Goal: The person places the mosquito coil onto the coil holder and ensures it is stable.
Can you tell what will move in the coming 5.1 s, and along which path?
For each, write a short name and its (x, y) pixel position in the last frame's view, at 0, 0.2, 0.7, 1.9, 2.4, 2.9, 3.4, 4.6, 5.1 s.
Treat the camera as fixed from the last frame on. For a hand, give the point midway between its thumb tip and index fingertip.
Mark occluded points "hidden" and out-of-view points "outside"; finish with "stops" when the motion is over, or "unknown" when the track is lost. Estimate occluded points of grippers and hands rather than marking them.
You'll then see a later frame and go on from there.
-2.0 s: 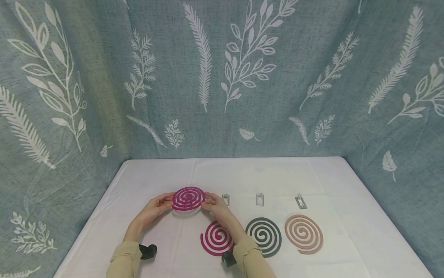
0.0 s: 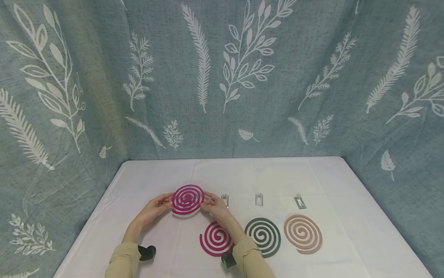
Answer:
left hand: (168, 196) (167, 195) (167, 195) (165, 194) (161, 193) (155, 186) (164, 180) (198, 215) (199, 229)
right hand: (194, 197) (194, 196) (194, 196) (196, 197) (199, 203) (203, 206) (215, 208) (231, 225) (226, 231)

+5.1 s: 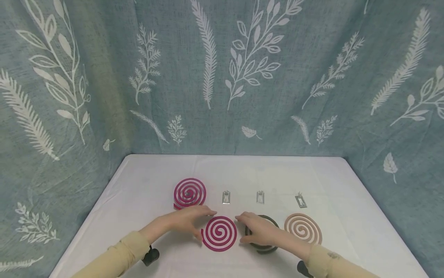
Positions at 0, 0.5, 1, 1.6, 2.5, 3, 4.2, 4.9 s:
magenta spiral mosquito coil: (219, 234) (219, 234) (220, 233) (221, 233) (221, 233) (222, 227) (225, 195) (227, 183)
left hand: (201, 224) (202, 227) (202, 227) (203, 228) (202, 227) (202, 220) (203, 192) (205, 180)
right hand: (228, 227) (227, 228) (226, 228) (225, 228) (224, 228) (225, 221) (232, 192) (233, 182)

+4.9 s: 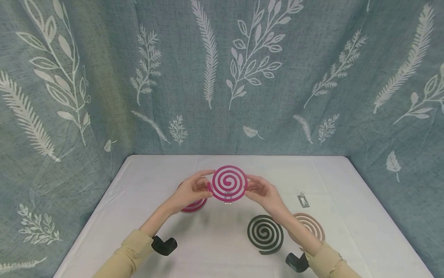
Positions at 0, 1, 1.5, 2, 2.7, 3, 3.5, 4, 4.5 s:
left hand: (206, 181) (209, 177) (210, 179) (210, 183) (209, 188) stops
right hand: (235, 183) (236, 177) (236, 179) (236, 183) (234, 189) (233, 189) (233, 191) stops

